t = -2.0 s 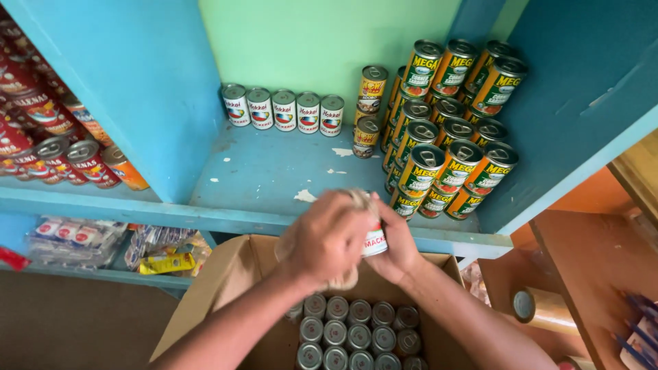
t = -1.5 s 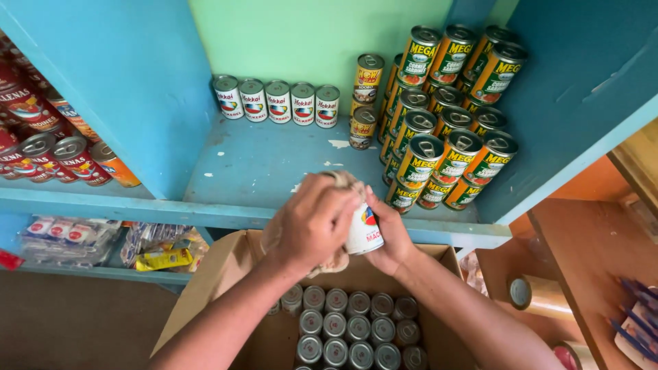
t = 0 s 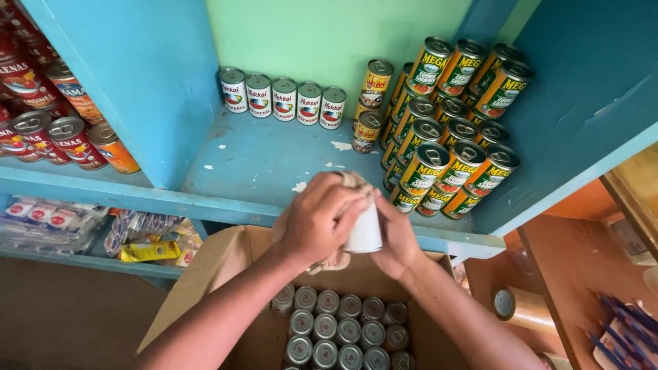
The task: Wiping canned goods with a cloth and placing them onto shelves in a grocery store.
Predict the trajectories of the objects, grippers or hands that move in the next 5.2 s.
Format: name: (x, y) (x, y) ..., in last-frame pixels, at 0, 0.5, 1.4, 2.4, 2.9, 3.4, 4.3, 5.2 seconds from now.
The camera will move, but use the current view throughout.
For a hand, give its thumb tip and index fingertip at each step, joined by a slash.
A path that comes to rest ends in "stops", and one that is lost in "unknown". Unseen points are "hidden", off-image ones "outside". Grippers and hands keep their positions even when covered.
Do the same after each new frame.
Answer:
beige wiping cloth: (331, 231) (336, 245) (340, 258) (319, 232) (325, 249) (317, 243) (296, 246) (300, 244)
white Hokkai mackerel can: (363, 226) (375, 232) (364, 211) (365, 203) (376, 206) (381, 210) (387, 205) (378, 211)
left hand: (365, 200)/(362, 197) (379, 211)/(376, 214) (386, 240)/(384, 242) (322, 168)/(322, 159) (349, 188)/(353, 183) (358, 198)/(362, 194) (348, 195)/(348, 195) (343, 195)/(341, 198)
right hand: (378, 186)/(350, 196) (387, 188)/(361, 199) (376, 180)/(354, 198) (389, 180)/(368, 179) (395, 189)/(383, 182) (399, 192)/(388, 187) (409, 194)/(396, 186) (397, 188)/(381, 184)

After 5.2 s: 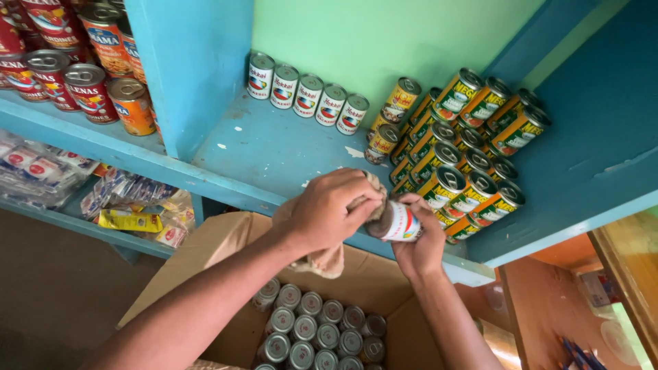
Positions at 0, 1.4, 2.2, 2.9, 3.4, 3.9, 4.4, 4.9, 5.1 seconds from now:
beige wiping cloth: (327, 238) (274, 205) stops
white Hokkai mackerel can: (396, 221) (255, 101) (251, 88) (255, 86) (252, 88) (250, 84) stops
left hand: (377, 199)/(376, 201) (260, 149)/(265, 156) (263, 149)/(266, 156) stops
right hand: (418, 203)/(403, 196) (260, 110)/(283, 86) (252, 111)/(271, 91) (260, 111)/(275, 101) (264, 116)/(273, 104) (259, 114)/(273, 103) stops

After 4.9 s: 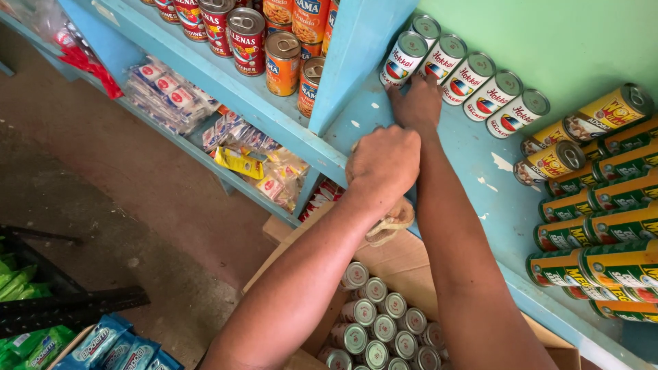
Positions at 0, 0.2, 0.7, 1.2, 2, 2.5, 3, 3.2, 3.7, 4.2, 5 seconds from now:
beige wiping cloth: (391, 222) (391, 222) (391, 223) (392, 224) (391, 225) (395, 219) (396, 214) (394, 214) (393, 210) (390, 210) (479, 255)
white Hokkai mackerel can: hidden hidden hidden hidden hidden hidden hidden hidden hidden (362, 309) (524, 289)
left hand: (400, 152)/(399, 157) (399, 151)/(399, 157) (401, 150)/(399, 156) (403, 155)/(403, 156) (404, 156)/(403, 155) (399, 151)/(401, 158) (400, 142)/(402, 141) (400, 142)/(399, 143) (398, 139)/(400, 141) (402, 145)/(400, 143) (548, 227)/(580, 205)
right hand: (392, 89)/(407, 82) (391, 90)/(409, 83) (394, 90)/(409, 82) (393, 89)/(411, 78) (394, 90)/(413, 79) (394, 108)/(406, 97) (415, 231)/(426, 242) (362, 283)/(367, 275) (334, 269)/(338, 271) (359, 315)/(378, 290) (491, 315)/(528, 263)

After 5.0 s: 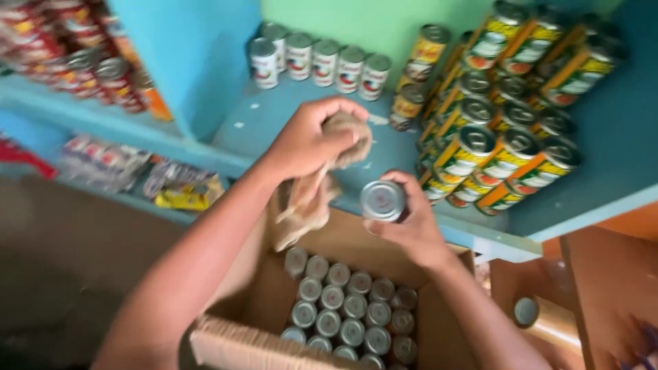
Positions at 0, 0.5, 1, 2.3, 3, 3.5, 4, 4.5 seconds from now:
beige wiping cloth: (317, 180) (327, 210) (338, 231) (330, 223) (322, 210) (317, 222) (304, 245) (319, 237)
left hand: (352, 141)/(369, 117) (367, 184)/(370, 173) (380, 189)/(384, 185) (382, 195)/(382, 199) (365, 160)/(367, 160) (374, 181)/(374, 183) (358, 195)/(346, 201) (370, 180)/(363, 183)
right hand: (364, 230)/(382, 181) (355, 222)/(376, 179) (363, 208)/(380, 178) (362, 233)/(374, 187) (366, 231)/(376, 183) (363, 229)/(375, 182) (365, 221)/(380, 174) (361, 220)/(377, 175)

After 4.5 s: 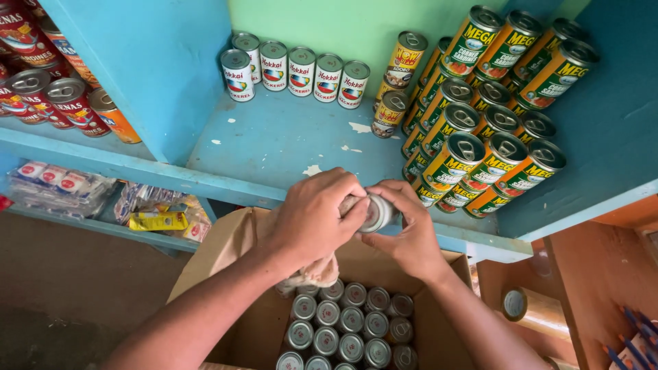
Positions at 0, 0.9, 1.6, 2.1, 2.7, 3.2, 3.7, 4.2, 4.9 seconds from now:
beige wiping cloth: (314, 262) (333, 256) (343, 257) (319, 241) (322, 258) (327, 234) (356, 247) (345, 243) (340, 235)
white Hokkai mackerel can: (375, 213) (386, 210) (391, 210) (379, 204) (385, 207) (391, 198) (382, 206) (377, 210) (369, 196)
left hand: (362, 198)/(354, 202) (384, 210)/(380, 205) (388, 221)/(389, 219) (361, 201)/(362, 198) (371, 221)/(376, 225) (361, 197)/(370, 194) (368, 188)/(371, 169) (365, 179)/(368, 175) (340, 167)/(342, 158)
right hand: (355, 236)/(367, 190) (358, 232)/(374, 186) (362, 229)/(378, 184) (361, 232)/(375, 183) (361, 231)/(381, 187) (371, 225)/(402, 183) (358, 226)/(385, 187) (356, 231)/(388, 194) (362, 230)/(388, 168)

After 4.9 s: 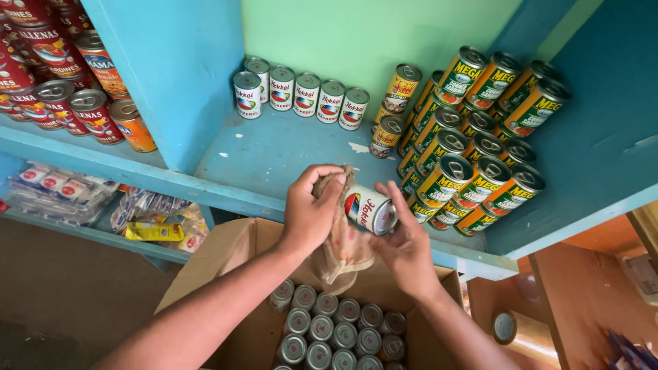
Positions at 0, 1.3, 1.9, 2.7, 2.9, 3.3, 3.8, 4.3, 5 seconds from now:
beige wiping cloth: (340, 245) (351, 228) (333, 243) (344, 248) (335, 243) (339, 247) (332, 248) (360, 217) (343, 250)
white Hokkai mackerel can: (369, 210) hidden (370, 210) (375, 232) (366, 223) (372, 221) (362, 226) (368, 224) (376, 222)
left hand: (343, 182)/(345, 173) (390, 234)/(396, 231) (351, 187)/(353, 174) (381, 213)/(387, 212) (357, 191)/(361, 185) (363, 199)/(370, 185) (365, 195)/(372, 179) (387, 239)/(396, 236) (363, 201)/(375, 187)
right hand: (361, 241)/(386, 184) (360, 251)/(371, 201) (354, 251)/(372, 192) (360, 259)/(381, 185) (355, 263)/(380, 185) (362, 258)/(390, 181) (346, 267)/(358, 203) (351, 262)/(360, 226) (352, 250)/(373, 196)

